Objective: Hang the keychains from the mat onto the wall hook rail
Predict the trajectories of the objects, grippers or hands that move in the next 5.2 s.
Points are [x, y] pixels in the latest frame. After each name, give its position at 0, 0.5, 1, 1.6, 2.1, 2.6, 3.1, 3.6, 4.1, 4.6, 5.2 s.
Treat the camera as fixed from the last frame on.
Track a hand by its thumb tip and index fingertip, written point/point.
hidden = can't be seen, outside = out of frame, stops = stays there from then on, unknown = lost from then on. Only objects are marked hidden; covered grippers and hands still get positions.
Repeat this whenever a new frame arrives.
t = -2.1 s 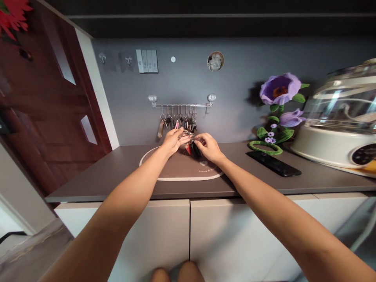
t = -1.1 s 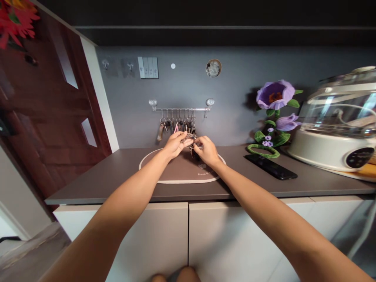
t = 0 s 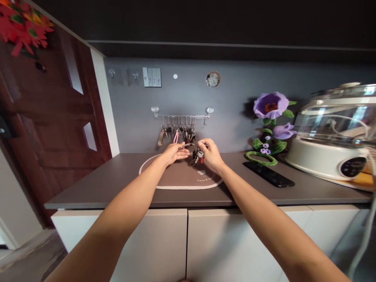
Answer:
key bunch with black fob and red tag: [197, 154] [199, 155] [201, 147] [199, 133] [197, 133] [196, 135] stops
left hand: [185, 142]/[185, 146] [192, 150]/[191, 155] [189, 148]/[190, 152] [186, 146]/[187, 151] [186, 147]/[187, 152] [188, 148]/[188, 153] [189, 152]/[191, 154] [189, 156]/[190, 155] stops
right hand: [200, 143]/[198, 145] [204, 140]/[203, 143] [204, 132]/[204, 136] [201, 120]/[200, 123] [199, 120]/[197, 122] [198, 124]/[197, 125] [202, 134]/[200, 133] [196, 157]/[198, 156] [195, 157]/[196, 157] [195, 155]/[195, 156] [195, 148]/[197, 149]

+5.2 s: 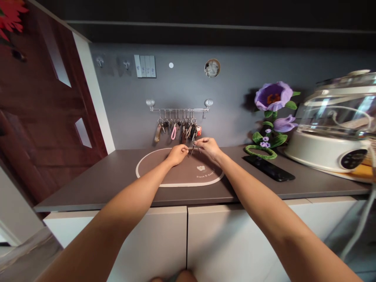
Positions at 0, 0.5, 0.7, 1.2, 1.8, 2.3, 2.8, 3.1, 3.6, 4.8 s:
small key with red tag: [193, 148] [200, 137] [204, 131] [207, 122] [205, 126] [202, 124] [202, 124] [202, 124] [203, 125] [199, 122]
keychain with tan strap: [158, 132] [158, 132] [158, 132] [158, 132] [158, 132] [158, 132] [158, 132] [158, 132] [159, 130] [171, 124]
left hand: [187, 151]/[189, 151] [189, 151]/[190, 151] [189, 151]/[191, 152] [190, 151]/[191, 152] [188, 152]/[187, 148] [179, 153]/[170, 128] [169, 171]/[155, 143] [168, 158]/[155, 141] [167, 126]/[163, 123] [168, 115]/[174, 117]
right hand: [194, 143]/[196, 144] [200, 132]/[201, 135] [203, 124]/[204, 127] [209, 114]/[208, 117] [209, 123]/[208, 121] [197, 147]/[205, 127] [191, 168]/[199, 140] [192, 156]/[198, 140] [201, 122]/[205, 122] [200, 118]/[197, 120]

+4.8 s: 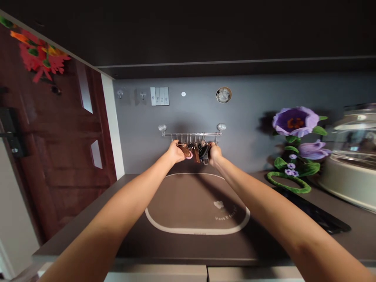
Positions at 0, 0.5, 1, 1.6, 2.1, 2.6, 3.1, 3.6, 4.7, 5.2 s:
key bunch with black fob and red tag: [204, 153] [204, 140] [207, 159] [211, 187] stops
small key with red tag: [211, 148] hidden hidden hidden hidden hidden hidden hidden [220, 187] [220, 187]
keychain with tan strap: [182, 150] [185, 135] [178, 162] [162, 189] [159, 189] [159, 189] hidden hidden [175, 188] [171, 186]
keychain with pink loop: [189, 154] [192, 138] [186, 166] [166, 184] [157, 189] stops
keychain with dark brown leather strap: [197, 154] [199, 137] [195, 165] [188, 197] stops
left hand: [179, 141]/[185, 143] [181, 131]/[187, 128] [175, 155]/[179, 153] [173, 176]/[173, 173] [167, 175]/[170, 161] [166, 164]/[166, 162] [152, 175]/[150, 199] [159, 174]/[159, 194] [176, 185]/[178, 182] [171, 178]/[172, 179]
right hand: [211, 142]/[208, 144] [211, 134]/[206, 132] unknown

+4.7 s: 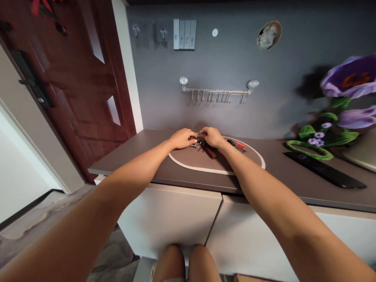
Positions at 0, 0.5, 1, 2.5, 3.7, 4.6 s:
keychain with tan strap: [195, 143] [192, 141] [190, 137] [196, 132] hidden [189, 112]
left hand: [197, 140]/[198, 139] [192, 134]/[192, 136] [187, 127]/[188, 131] [195, 124]/[196, 126] [178, 117]/[181, 119] [179, 119]/[183, 122]
right hand: [202, 135]/[198, 134] [201, 136]/[197, 134] [197, 134]/[194, 134] [199, 121]/[197, 122] unknown

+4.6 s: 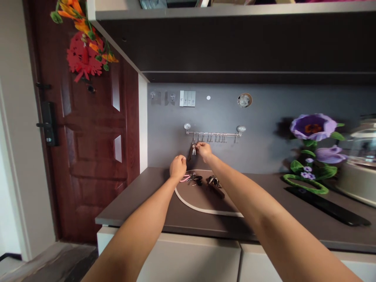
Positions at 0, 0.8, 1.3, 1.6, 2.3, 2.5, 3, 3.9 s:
keychain with pink loop: [186, 178] [186, 178] [191, 179] [192, 178] [192, 171] [192, 167] [194, 166] [196, 164]
left hand: [184, 158]/[186, 161] [189, 168]/[191, 169] [189, 176]/[187, 178] [189, 176]/[187, 178] [190, 165]/[189, 166] [191, 162]/[190, 163] [195, 159]/[191, 161] [195, 160]/[193, 160]
right hand: [196, 145]/[195, 145] [198, 173]/[196, 171] [197, 175]/[194, 175] [197, 175]/[194, 175] [197, 173]/[195, 173] [197, 170]/[196, 170] [198, 163]/[196, 163] [200, 161]/[199, 162]

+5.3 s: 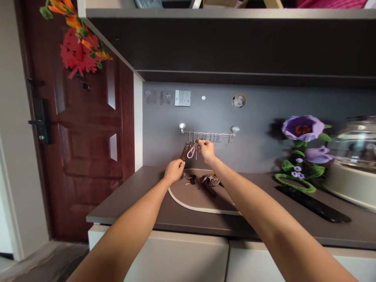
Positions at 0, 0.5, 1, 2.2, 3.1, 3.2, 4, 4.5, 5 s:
small silver key on ring: [184, 175] [184, 175] [184, 175] [186, 175] [187, 175] [187, 175] [188, 170] [189, 170] [192, 165]
left hand: [184, 162]/[185, 167] [184, 162]/[185, 167] [182, 162]/[183, 166] [182, 174]/[183, 175] [185, 173]/[186, 175] [185, 172]/[186, 174] [186, 165]/[186, 167] stops

